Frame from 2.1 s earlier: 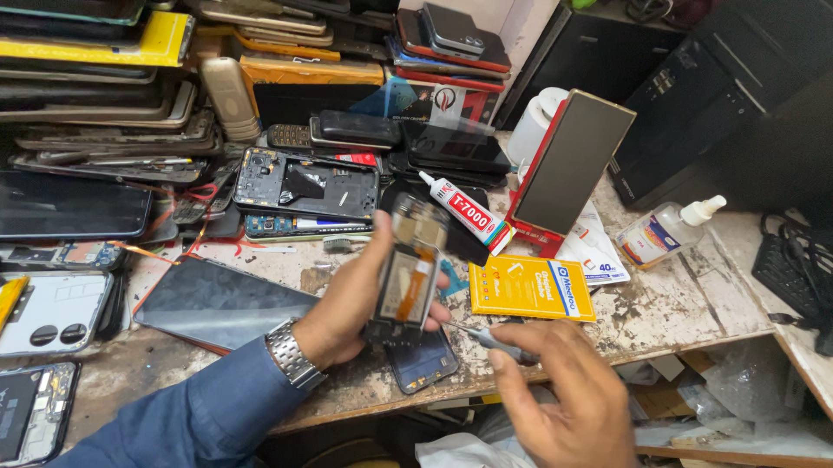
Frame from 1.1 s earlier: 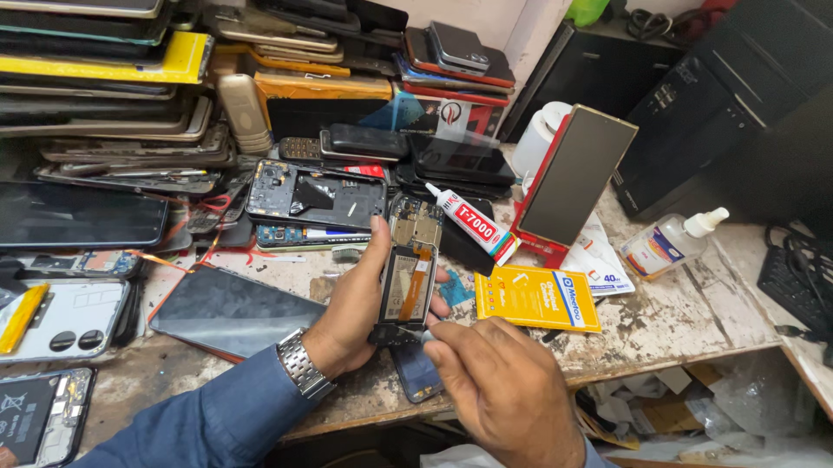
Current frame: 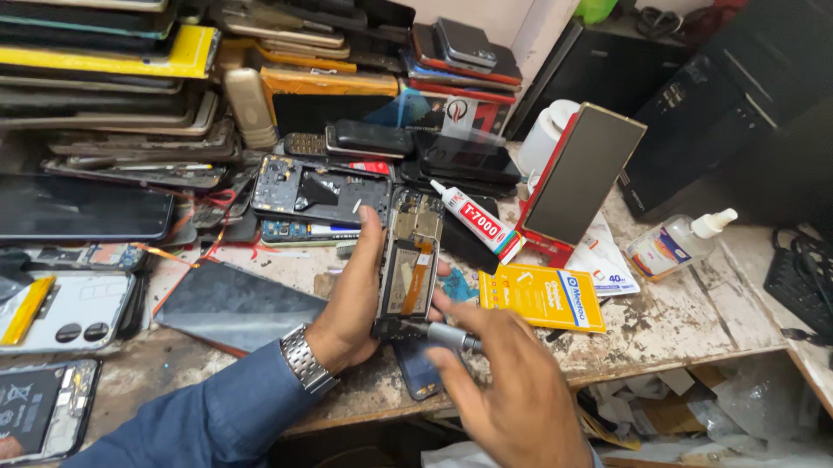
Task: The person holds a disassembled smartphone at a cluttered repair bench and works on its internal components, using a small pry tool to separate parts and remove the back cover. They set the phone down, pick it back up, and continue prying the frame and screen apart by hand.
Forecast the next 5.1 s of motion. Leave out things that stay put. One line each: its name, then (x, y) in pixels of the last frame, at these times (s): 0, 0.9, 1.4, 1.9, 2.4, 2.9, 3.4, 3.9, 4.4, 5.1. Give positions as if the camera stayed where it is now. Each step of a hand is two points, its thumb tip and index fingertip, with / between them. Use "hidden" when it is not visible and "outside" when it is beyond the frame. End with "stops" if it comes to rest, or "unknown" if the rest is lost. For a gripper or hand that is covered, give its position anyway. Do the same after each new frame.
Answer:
opened smartphone with exposed battery and orange flex cable: (409, 265) (428, 304) (414, 276) (410, 270) (409, 270) (407, 270) (406, 267) (408, 267) (427, 305) (405, 261)
small silver precision screwdriver: (448, 337) (459, 358) (451, 356) (442, 352) (440, 350) (433, 344) (437, 345) (453, 347) (465, 362) (440, 344)
left hand: (361, 212)/(436, 244) (418, 243)/(458, 298) (368, 213)/(448, 254) (360, 209)/(445, 252) (359, 210)/(442, 246) (360, 210)/(436, 245) (359, 211)/(435, 244) (365, 212)/(438, 247) (412, 239)/(459, 289) (355, 206)/(434, 241)
right hand: (435, 352)/(447, 302) (473, 374)/(470, 353) (460, 378)/(459, 357) (448, 371)/(447, 352) (444, 369)/(444, 349) (441, 370)/(435, 336) (437, 363)/(448, 335) (462, 375)/(463, 357) (478, 383)/(475, 364) (439, 362)/(446, 338)

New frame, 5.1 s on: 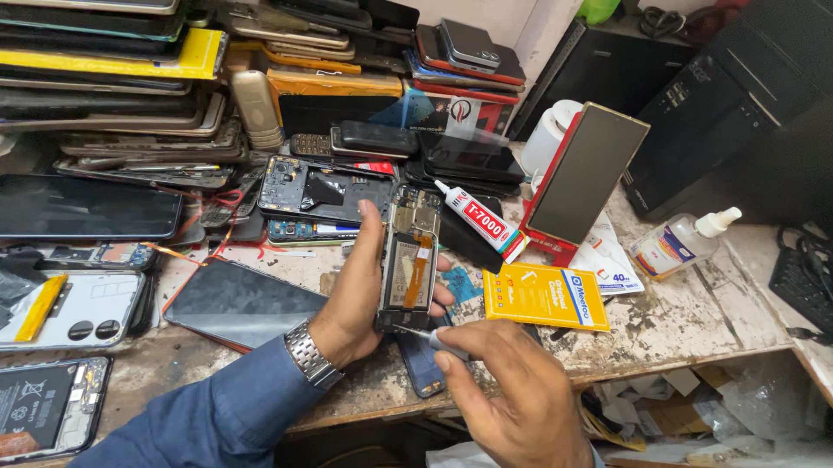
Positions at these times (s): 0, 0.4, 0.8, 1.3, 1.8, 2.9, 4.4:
opened smartphone with exposed battery and orange flex cable: (410, 260) (415, 263) (412, 263) (412, 262) (411, 262) (425, 292) (410, 267)
small silver precision screwdriver: (445, 342) (437, 334) (423, 328) (434, 328) (442, 332) (503, 352) (431, 346)
left hand: (360, 206)/(439, 240) (368, 209)/(447, 260) (367, 208)/(444, 259) (364, 208)/(442, 262) (365, 210)/(437, 241) (401, 225)/(459, 272) (369, 211)/(441, 253)
right hand: (444, 360)/(451, 336) (435, 350)/(442, 326) (431, 351)/(433, 323) (438, 344)/(445, 308) (424, 349)/(444, 296) (507, 368)/(508, 346) (430, 373)/(433, 325)

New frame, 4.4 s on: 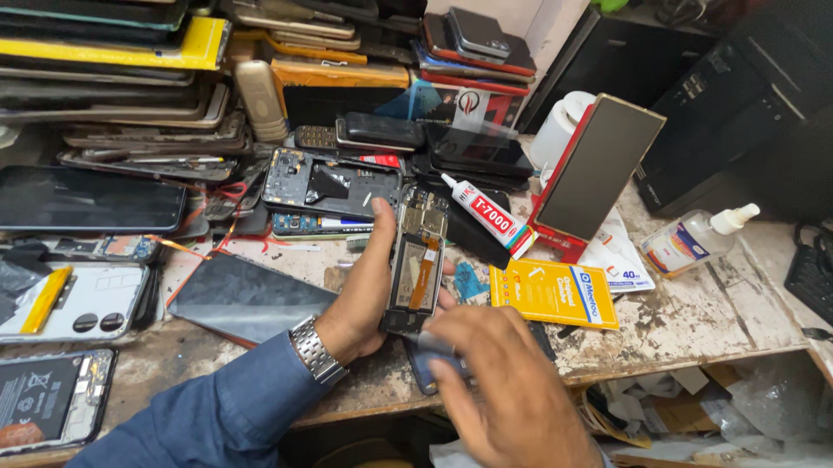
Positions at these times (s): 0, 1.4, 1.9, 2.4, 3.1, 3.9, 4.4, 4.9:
opened smartphone with exposed battery and orange flex cable: (415, 263) (415, 263) (429, 279) (427, 302) (411, 261) (415, 259) (412, 255) (405, 251)
small silver precision screwdriver: (435, 343) (432, 339) (505, 346) (543, 344) (476, 309) hidden hidden hidden
left hand: (374, 205)/(446, 249) (375, 204)/(446, 255) (405, 218)/(457, 268) (418, 238)/(457, 289) (352, 201)/(445, 228) (357, 204)/(445, 225) (360, 204)/(438, 225) (347, 205)/(436, 224)
right hand: (434, 370)/(438, 322) (435, 361)/(439, 337) (509, 362)/(507, 345) (536, 354)/(545, 337) (478, 328)/(488, 320) (443, 340)/(449, 316) (440, 336)/(447, 311) (443, 337)/(451, 308)

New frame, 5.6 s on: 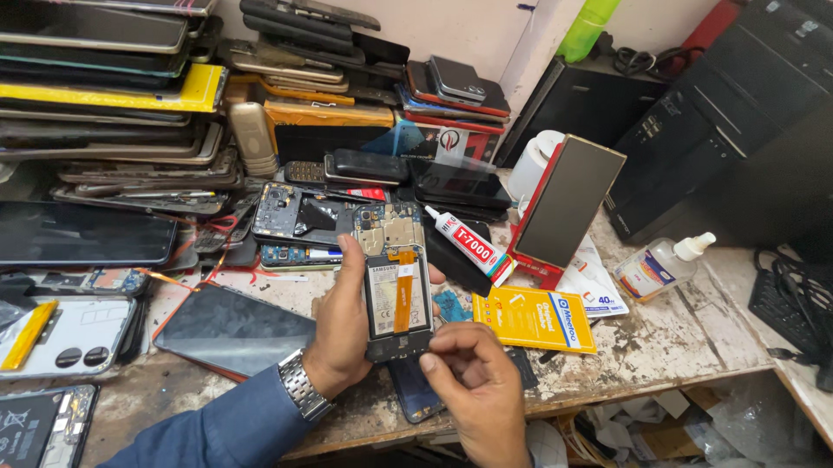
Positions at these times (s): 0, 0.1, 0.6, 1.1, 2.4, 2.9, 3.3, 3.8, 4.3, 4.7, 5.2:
opened smartphone with exposed battery and orange flex cable: (394, 282) (395, 282) (371, 278) (371, 278) (385, 271) (392, 280) (401, 286) (402, 288) (405, 289) stops
black tweezers: hidden hidden hidden hidden (654, 363) (470, 357) (462, 349) (455, 351) (444, 351) (476, 354) (483, 350)
left hand: (343, 238)/(423, 257) (342, 238)/(425, 258) (322, 234)/(402, 256) (320, 233)/(400, 250) (328, 228)/(408, 234) (338, 233)/(421, 250) (350, 237)/(433, 271) (356, 240)/(435, 268) (369, 240)/(433, 260) (370, 242)/(438, 265) (366, 239)/(437, 264)
right hand: (426, 360)/(434, 344) (429, 361)/(437, 335) (402, 360)/(411, 344) (561, 358)/(568, 357) (655, 372)/(662, 354) (478, 366)/(485, 349) (483, 374)/(479, 348) (476, 378)/(468, 349) (458, 368)/(460, 351) (458, 365)/(460, 356) (466, 358)/(466, 348)

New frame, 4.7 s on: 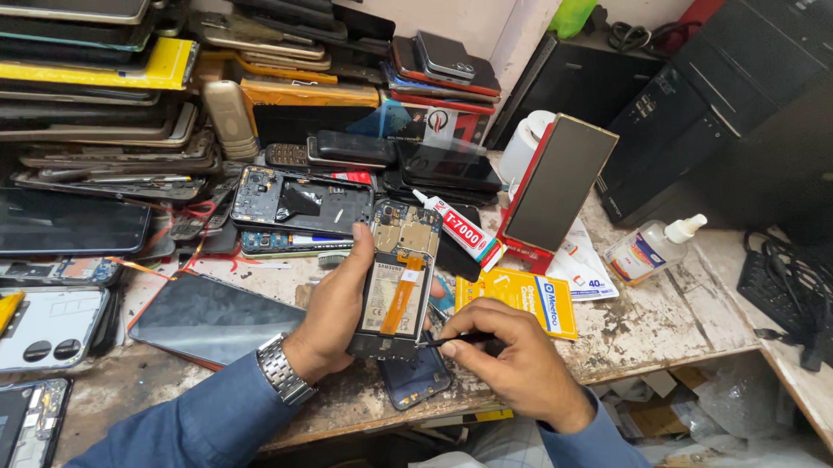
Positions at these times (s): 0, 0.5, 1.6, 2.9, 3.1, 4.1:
opened smartphone with exposed battery and orange flex cable: (396, 281) (393, 281) (391, 277) (381, 271) stops
black tweezers: (466, 339) (473, 335) hidden (466, 348) (469, 346) (440, 364)
left hand: (356, 228)/(426, 250) (352, 225)/(426, 250) (344, 229)/(416, 249) (332, 217)/(408, 244) (328, 217)/(407, 242) (336, 222)/(410, 241)
right hand: (447, 351)/(449, 342) (455, 344)/(456, 334) (443, 366)/(441, 339) (447, 352)/(455, 340) (449, 348)/(456, 334) (421, 369)/(430, 352)

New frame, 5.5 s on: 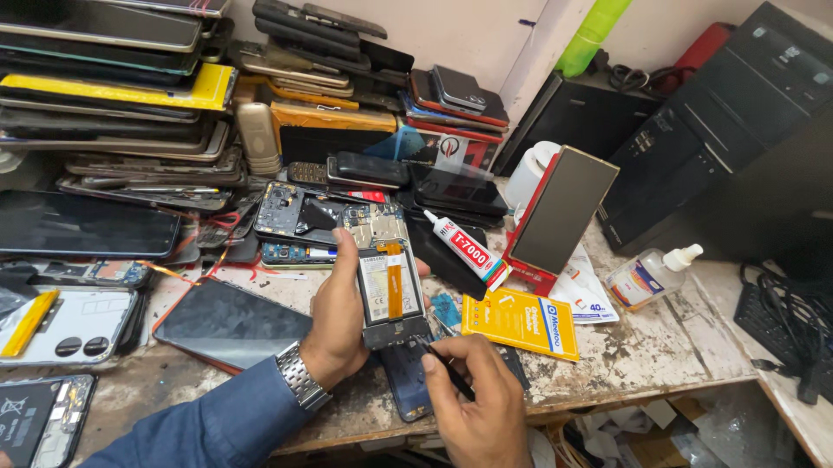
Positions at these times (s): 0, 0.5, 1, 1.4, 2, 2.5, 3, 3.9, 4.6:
opened smartphone with exposed battery and orange flex cable: (387, 276) (388, 275) (392, 278) (391, 278) (381, 271) (372, 267) (374, 268) (377, 270) (370, 266)
black tweezers: (453, 373) (440, 373) (425, 363) (441, 370) (447, 370) (435, 372) (429, 368) (432, 368) (473, 347)
left hand: (339, 232)/(416, 261) (339, 234)/(415, 252) (348, 235)/(415, 250) (344, 237)/(416, 256) (320, 235)/(407, 248) (313, 227)/(408, 252) (314, 229)/(409, 255) (319, 234)/(411, 258) (312, 226)/(405, 246)
right hand: (430, 360)/(441, 353) (421, 368)/(431, 355) (424, 370)/(429, 356) (419, 360)/(429, 354) (425, 364)/(435, 354) (414, 364)/(426, 355) (406, 363)/(416, 350) (413, 369)/(424, 353) (429, 337)/(442, 314)

